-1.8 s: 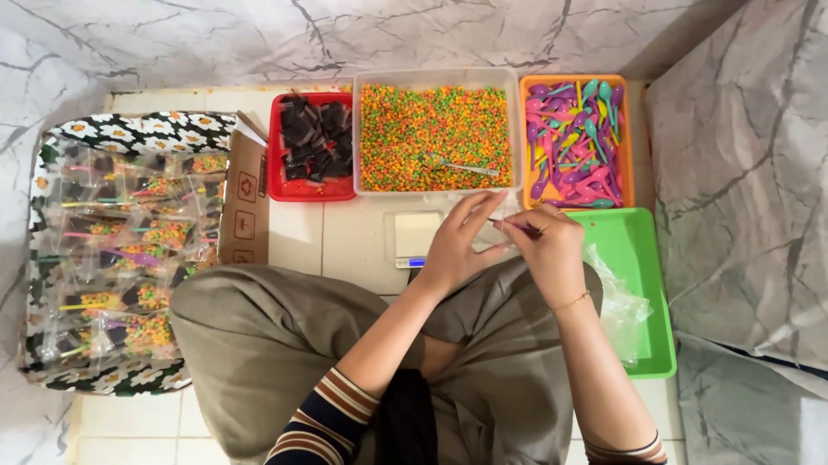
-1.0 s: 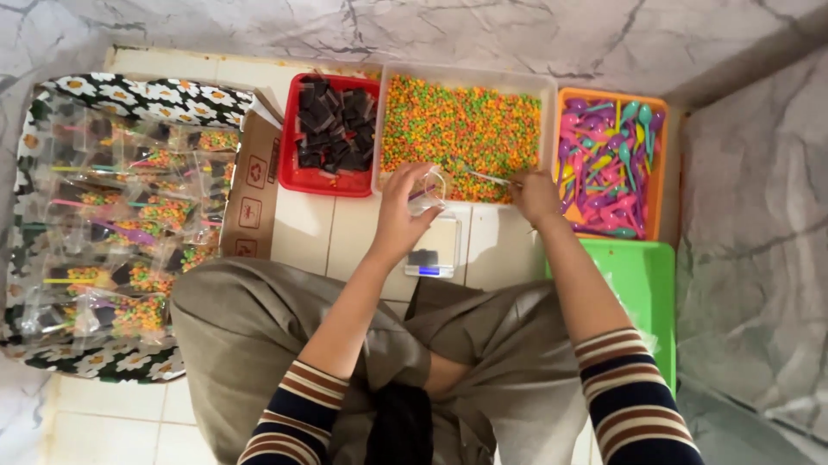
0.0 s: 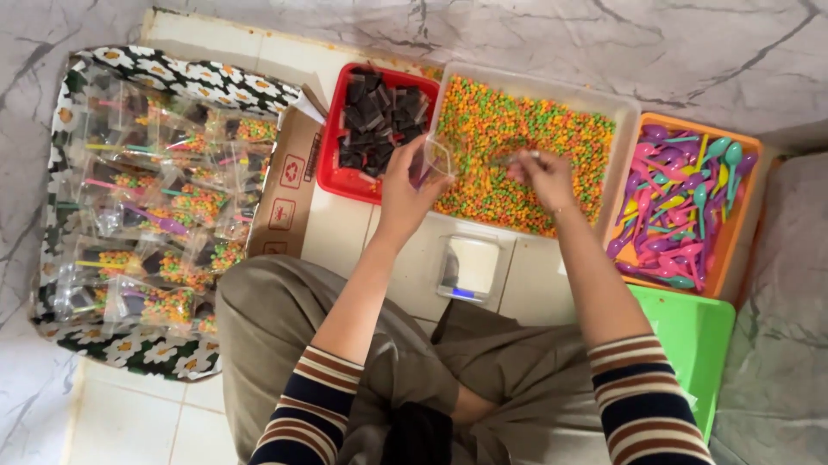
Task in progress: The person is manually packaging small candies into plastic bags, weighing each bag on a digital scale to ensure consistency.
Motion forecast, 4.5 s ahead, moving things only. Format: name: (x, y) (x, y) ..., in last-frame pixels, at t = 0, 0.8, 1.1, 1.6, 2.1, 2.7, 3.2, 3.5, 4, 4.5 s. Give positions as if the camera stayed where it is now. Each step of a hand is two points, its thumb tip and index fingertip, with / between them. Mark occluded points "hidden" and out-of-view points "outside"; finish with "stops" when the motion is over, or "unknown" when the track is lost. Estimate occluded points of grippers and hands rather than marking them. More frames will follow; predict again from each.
small clear plastic bag: (436, 160) (479, 151) (467, 157) (445, 171) (456, 161) (445, 163) (445, 166) (460, 169) (455, 166) (442, 172)
metal spoon: (515, 158) (535, 142) (545, 169) (502, 197) (537, 156) (519, 175) (515, 183) (536, 164) (526, 177) (503, 191)
small purple plastic spoon: (424, 174) hidden hidden hidden (448, 177) hidden hidden hidden hidden hidden
left hand: (459, 183)/(429, 139) (498, 177)/(473, 129) (481, 171)/(470, 148) (461, 189)/(441, 150) (475, 182)/(450, 141) (460, 175)/(446, 151) (466, 190)/(435, 154) (482, 194)/(454, 153) (469, 183)/(455, 155) (458, 195)/(427, 155)
right hand: (523, 151)/(516, 156) (578, 134)/(569, 143) (583, 160)/(567, 176) (531, 194)/(529, 200) (599, 156)/(588, 162) (545, 173)/(534, 182) (558, 187)/(553, 190) (594, 164)/(584, 168) (566, 176)/(556, 179) (546, 193)/(542, 196)

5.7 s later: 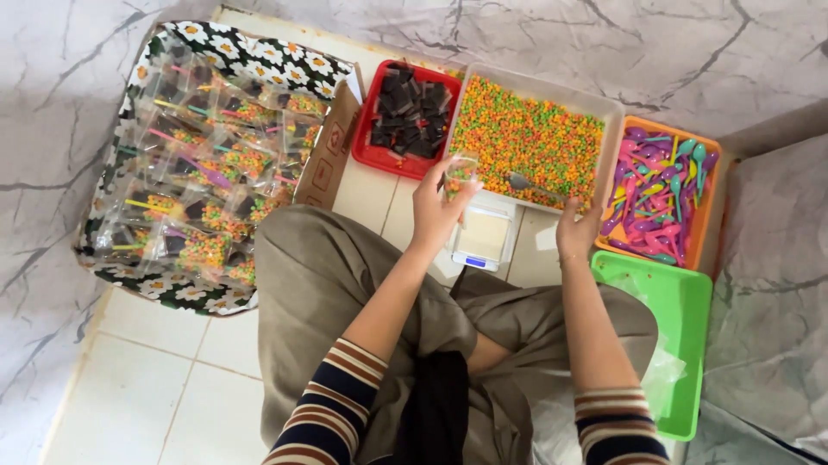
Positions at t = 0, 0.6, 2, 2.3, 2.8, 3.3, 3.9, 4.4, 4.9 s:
small clear plastic bag: (459, 178) (498, 234) (512, 225) (512, 225) (512, 225) (512, 225) (508, 214) (446, 139) (373, 144)
metal spoon: (541, 190) (548, 173) stops
left hand: (485, 190)/(459, 159) (518, 258)/(504, 207) (391, 221)/(390, 217) (390, 219)/(390, 217) (390, 218)/(389, 217) (389, 215)/(388, 213) (408, 225)/(407, 206) (456, 171)/(449, 126) (398, 161)/(368, 119)
right hand: (573, 197)/(593, 199) (518, 249)/(521, 248) (546, 236)/(546, 227) (561, 237)/(562, 224) (578, 235)/(570, 229) (574, 232)/(566, 228) (527, 220)/(532, 221) (452, 160)/(456, 151) (438, 147)/(442, 129)

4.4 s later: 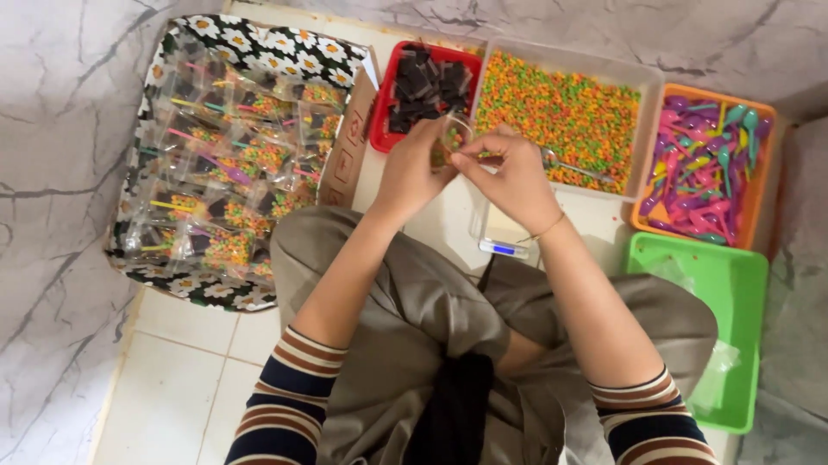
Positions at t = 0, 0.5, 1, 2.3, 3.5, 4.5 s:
small clear plastic bag: (452, 139) (375, 146) (393, 153) (536, 355) (554, 464) (541, 457)
dark chocolate sachet: hidden hidden (452, 119) (540, 342) (564, 426) (551, 416)
left hand: (464, 171)/(454, 125) (402, 164)/(369, 123) (418, 171)/(388, 125) (563, 385)/(544, 332) (565, 408)/(569, 408) (556, 403)/(563, 395)
right hand: (458, 161)/(462, 152) (448, 145)/(452, 125) (444, 126)/(445, 112) (546, 351)/(555, 363) (577, 405)/(586, 404) (565, 396)/(570, 397)

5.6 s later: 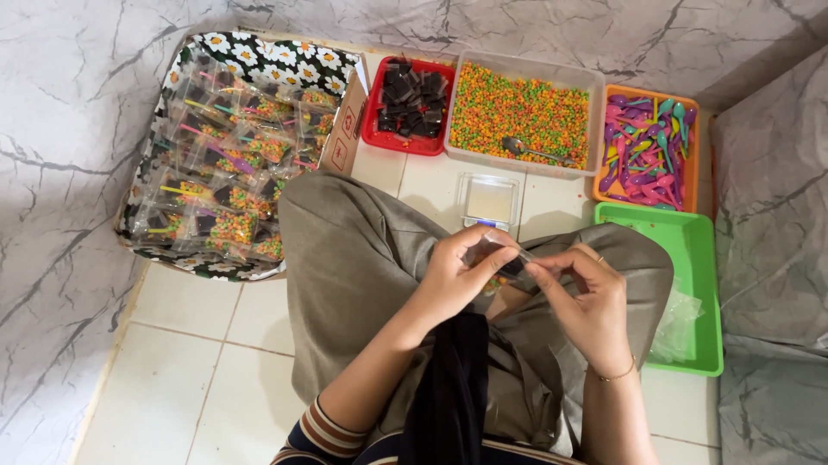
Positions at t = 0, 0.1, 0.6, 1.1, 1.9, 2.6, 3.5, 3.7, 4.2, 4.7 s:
small clear plastic bag: (501, 262) (492, 265) (371, 170) (227, 119) (230, 107) (237, 94) hidden hidden hidden hidden
dark chocolate sachet: (510, 265) (504, 266) (380, 167) (230, 120) hidden hidden hidden hidden hidden hidden
left hand: (517, 255)/(517, 251) (521, 265)/(518, 255) (390, 159)/(390, 151) (212, 118)/(221, 123) (231, 122)/(212, 107) (409, 187)/(407, 178) (433, 222)/(426, 204) (437, 225)/(428, 208) (438, 225)/(427, 211) (554, 225)/(564, 199)
right hand: (530, 267)/(536, 266) (527, 270)/(534, 268) (501, 264)/(507, 224) (473, 243)/(474, 214) (460, 237)/(459, 213) (472, 244)/(467, 225) (689, 258)/(691, 251) (687, 308)/(690, 304) (636, 306)/(665, 296) (700, 256)/(701, 244)

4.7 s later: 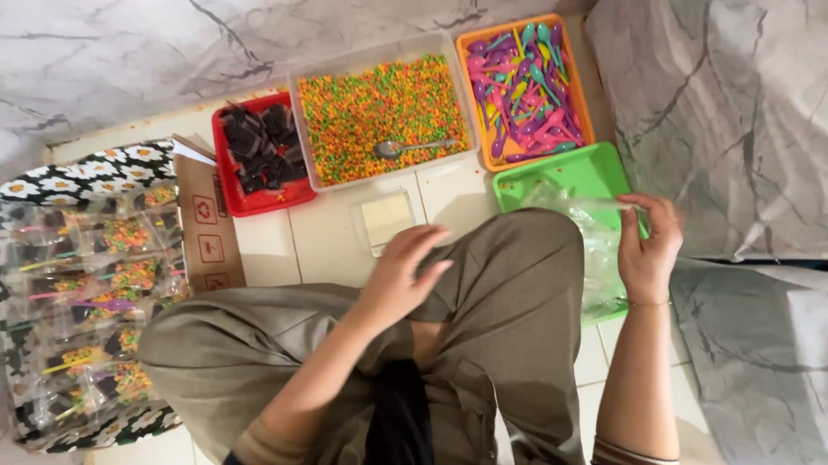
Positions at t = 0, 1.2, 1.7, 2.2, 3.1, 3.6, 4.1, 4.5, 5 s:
small clear plastic bag: (590, 211) (503, 189) (512, 199) (515, 204) (486, 216) (497, 226) (478, 185) (469, 185) (467, 194)
small purple plastic spoon: hidden hidden hidden hidden hidden hidden hidden (523, 143) (512, 171)
left hand: (451, 266)/(451, 231) (523, 251)/(513, 232) (521, 261)/(513, 242) (515, 251)/(504, 248) (481, 242)/(484, 210) (508, 260)/(510, 188) (488, 206)/(482, 148) (479, 206)/(473, 154) (479, 212)/(467, 158)
right hand: (625, 214)/(623, 201) (520, 236)/(519, 227) (527, 254)/(531, 248) (530, 257)/(532, 248) (510, 230)/(519, 226) (508, 217)/(521, 213) (521, 141)/(525, 133) (519, 150)/(523, 143) (525, 165)/(524, 160)

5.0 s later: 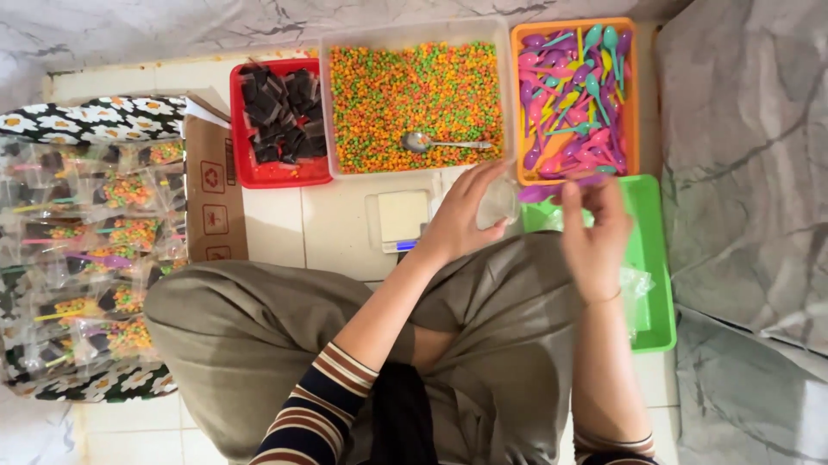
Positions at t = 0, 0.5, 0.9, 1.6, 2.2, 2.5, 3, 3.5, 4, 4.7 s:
metal spoon: (441, 143) (441, 143) (441, 143) (441, 143) (441, 143) (451, 150) (434, 135) (402, 115) (439, 100) (437, 95)
small clear plastic bag: (498, 203) (476, 267) (458, 262) (451, 256) (407, 224) (376, 188) (336, 128) (337, 124) (360, 127) (372, 122)
small purple plastic spoon: (554, 190) (491, 255) (497, 256) (457, 244) (400, 226) (367, 203) (328, 146) (327, 141) hidden hidden
left hand: (507, 224)/(506, 165) (495, 286)/(480, 221) (477, 278)/(478, 240) (462, 271)/(460, 225) (420, 233)/(409, 190) (393, 202)/(370, 162) (358, 134)/(328, 110) (355, 130)/(328, 104) (376, 144)/(347, 110) (384, 132)/(372, 114)
right hand: (569, 186)/(569, 180) (493, 262)/(496, 256) (488, 261)/(494, 254) (470, 244)/(469, 239) (473, 189)/(471, 181) (483, 156)/(479, 148) (458, 129)/(460, 127) (417, 104)/(413, 116) (485, 78)/(487, 94) (465, 80)/(461, 107)

